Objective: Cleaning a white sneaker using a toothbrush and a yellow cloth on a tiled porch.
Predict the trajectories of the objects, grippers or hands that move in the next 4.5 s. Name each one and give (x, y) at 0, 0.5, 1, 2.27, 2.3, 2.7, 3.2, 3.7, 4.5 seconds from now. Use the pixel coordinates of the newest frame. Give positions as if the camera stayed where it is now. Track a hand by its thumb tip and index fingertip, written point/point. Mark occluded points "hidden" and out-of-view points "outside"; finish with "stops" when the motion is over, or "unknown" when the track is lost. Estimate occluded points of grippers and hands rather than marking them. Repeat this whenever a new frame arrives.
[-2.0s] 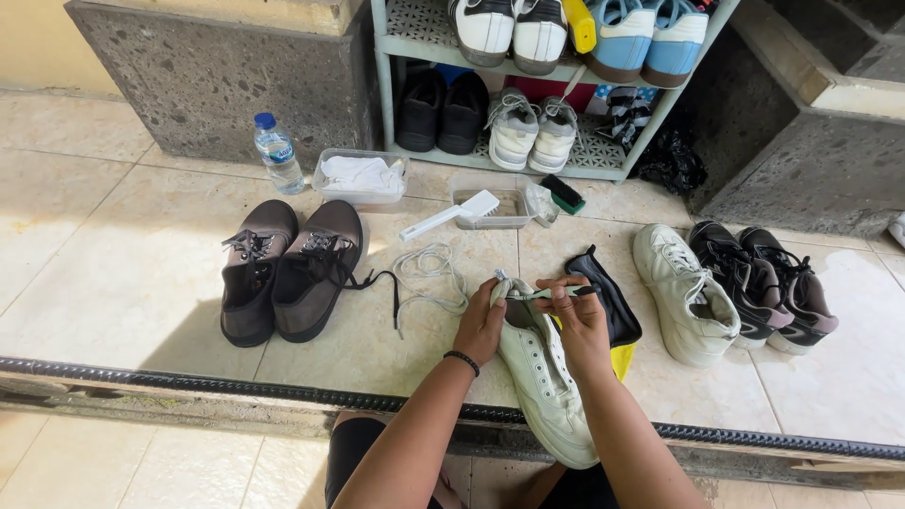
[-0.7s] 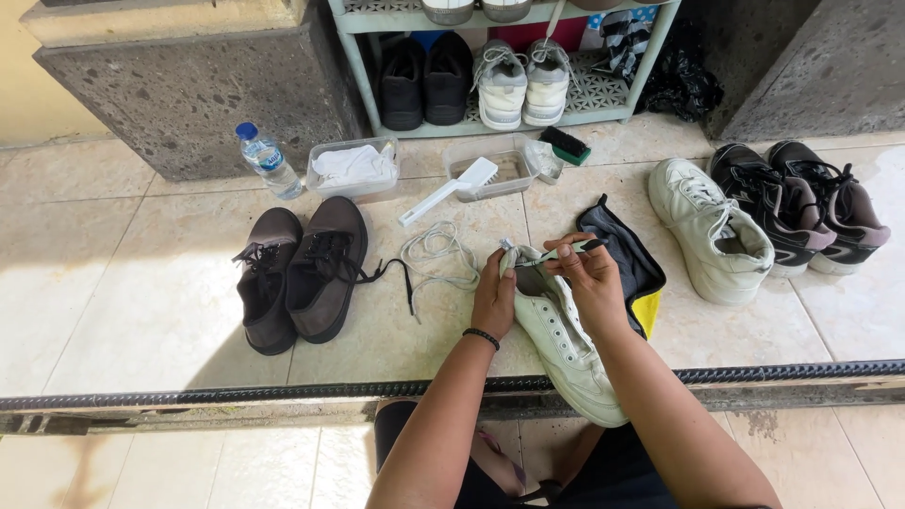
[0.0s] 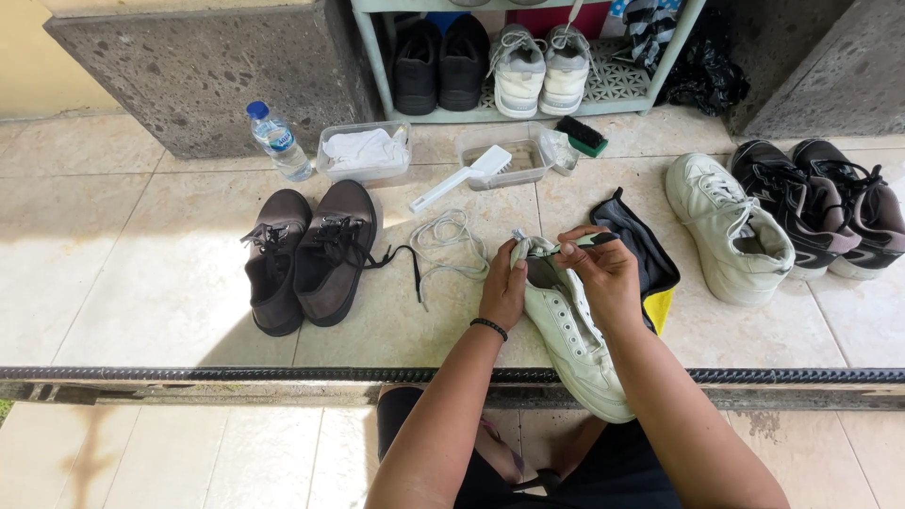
toothbrush: (574, 245) (572, 238) (570, 239) (581, 245) (578, 244) (601, 242) (575, 248) (568, 246) (583, 244)
right hand: (562, 242)/(564, 235) (566, 233)/(562, 231) (567, 231)/(562, 232) (577, 238)/(574, 239) (576, 237)/(574, 238) (594, 232)/(590, 234) (577, 248)/(570, 233) (570, 246)/(563, 237) (575, 239)/(571, 239)

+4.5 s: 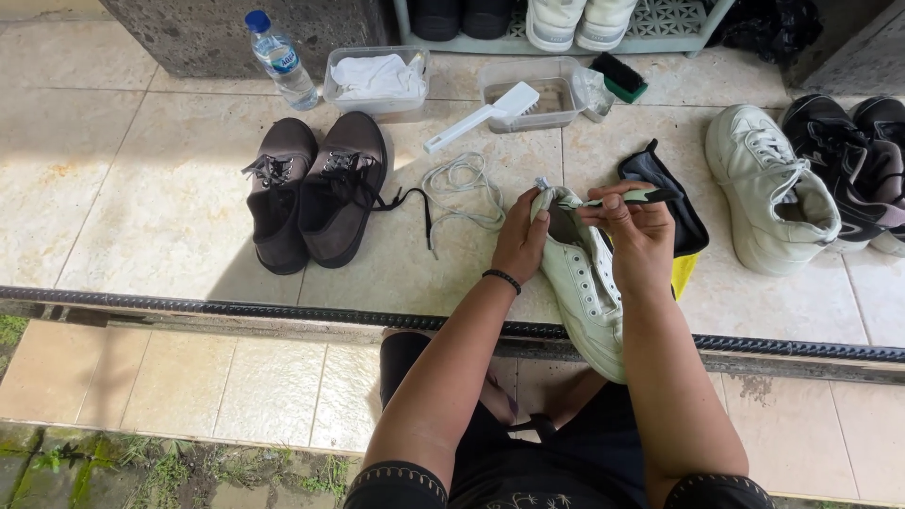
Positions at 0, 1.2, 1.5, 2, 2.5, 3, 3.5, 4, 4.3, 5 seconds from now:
toothbrush: (617, 199) (613, 196) (607, 197) (631, 202) (632, 207) (625, 204) (618, 211) (622, 208) (667, 199) (632, 116)
left hand: (544, 210)/(540, 187) (543, 212)/(540, 191) (544, 213)/(541, 191) (543, 213)/(540, 190) (542, 212)/(540, 191) (544, 213)/(540, 191) (543, 213)/(541, 190) (543, 213)/(541, 190) (544, 213)/(540, 192) (562, 177)/(570, 170)
right hand: (609, 193)/(604, 193) (609, 192)/(603, 189) (610, 193)/(605, 192) (623, 194)/(620, 193) (627, 197)/(624, 192) (632, 195)/(621, 193) (620, 208)/(613, 200) (622, 207)/(615, 193) (677, 195)/(670, 182) (643, 114)/(644, 114)

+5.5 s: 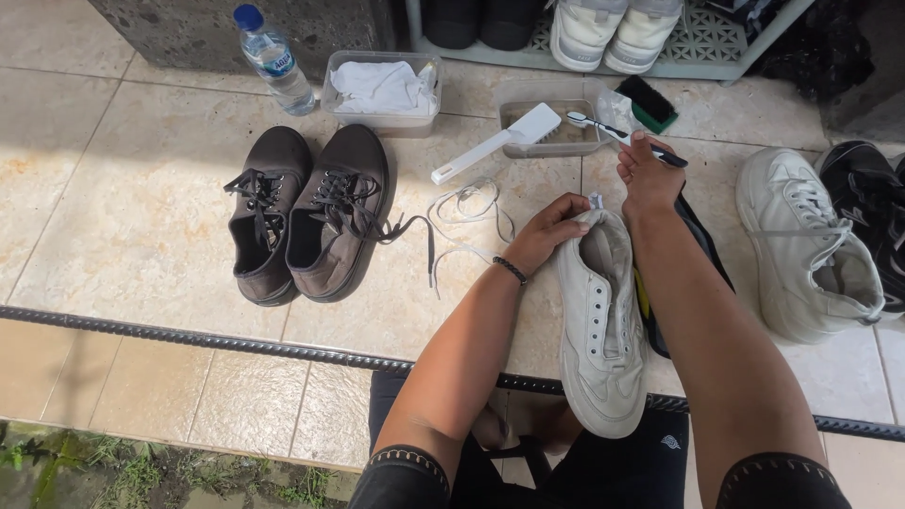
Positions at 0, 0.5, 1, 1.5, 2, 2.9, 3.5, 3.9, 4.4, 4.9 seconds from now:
toothbrush: (626, 139) (624, 138) (640, 145) (710, 181) (656, 184) (685, 178) (686, 177) (691, 180) (667, 173) (658, 165)
left hand: (588, 225)/(594, 209) (588, 220)/(597, 204) (589, 221)/(601, 210) (576, 211)/(590, 218) (583, 206)/(605, 218) (586, 207)/(611, 211) (585, 207)/(611, 211) (585, 209)/(601, 219) (585, 207)/(601, 216) (589, 212)/(605, 224)
right hand: (639, 130)/(639, 137) (634, 129)/(635, 132) (657, 146)/(658, 145) (757, 167)/(738, 164) (669, 164)/(658, 174) (681, 181)/(676, 163) (686, 179)/(677, 152) (679, 182)/(677, 149) (667, 179)/(666, 142) (667, 168)/(658, 141)

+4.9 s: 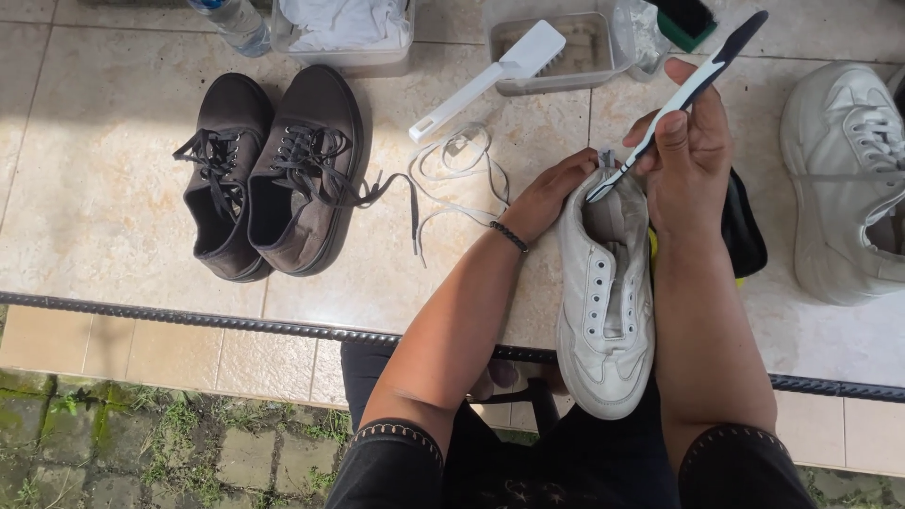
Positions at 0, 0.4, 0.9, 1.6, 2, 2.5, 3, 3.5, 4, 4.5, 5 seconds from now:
toothbrush: (677, 106) (716, 108) (677, 114) (686, 121) (668, 127) (682, 125) (699, 121) (665, 133) (703, 121) (669, 132) (701, 123)
right hand: (687, 113)/(679, 72) (710, 116)/(706, 73) (697, 106)/(683, 80) (694, 105)/(685, 101) (689, 110)/(680, 107) (691, 109)/(683, 110) (707, 108)/(701, 106) (677, 118)/(675, 111) (705, 109)/(699, 103) (679, 121)/(679, 112) (701, 112)/(700, 106)

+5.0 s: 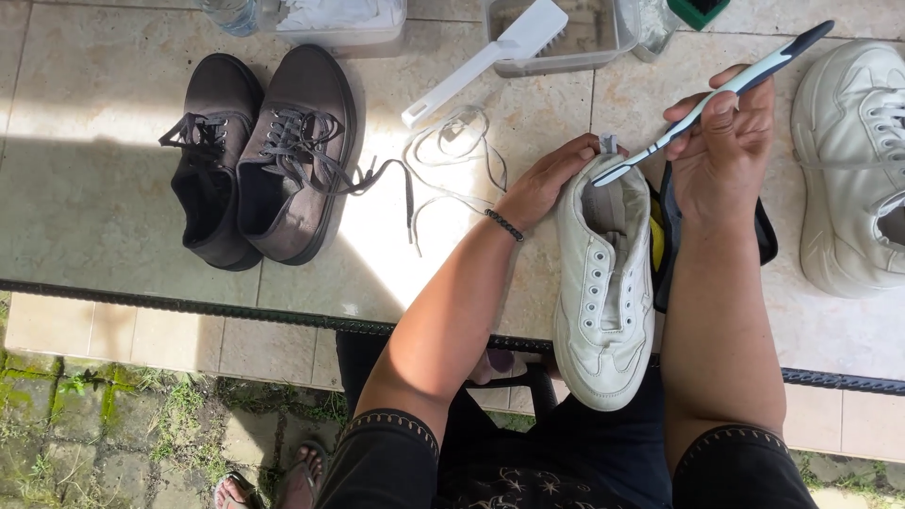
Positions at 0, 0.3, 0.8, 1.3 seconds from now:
toothbrush: (711, 105) (724, 102) (676, 115) (713, 104)
right hand: (711, 93)/(710, 85) (724, 90)/(721, 83) (688, 101)/(688, 91) (712, 94)/(712, 83)

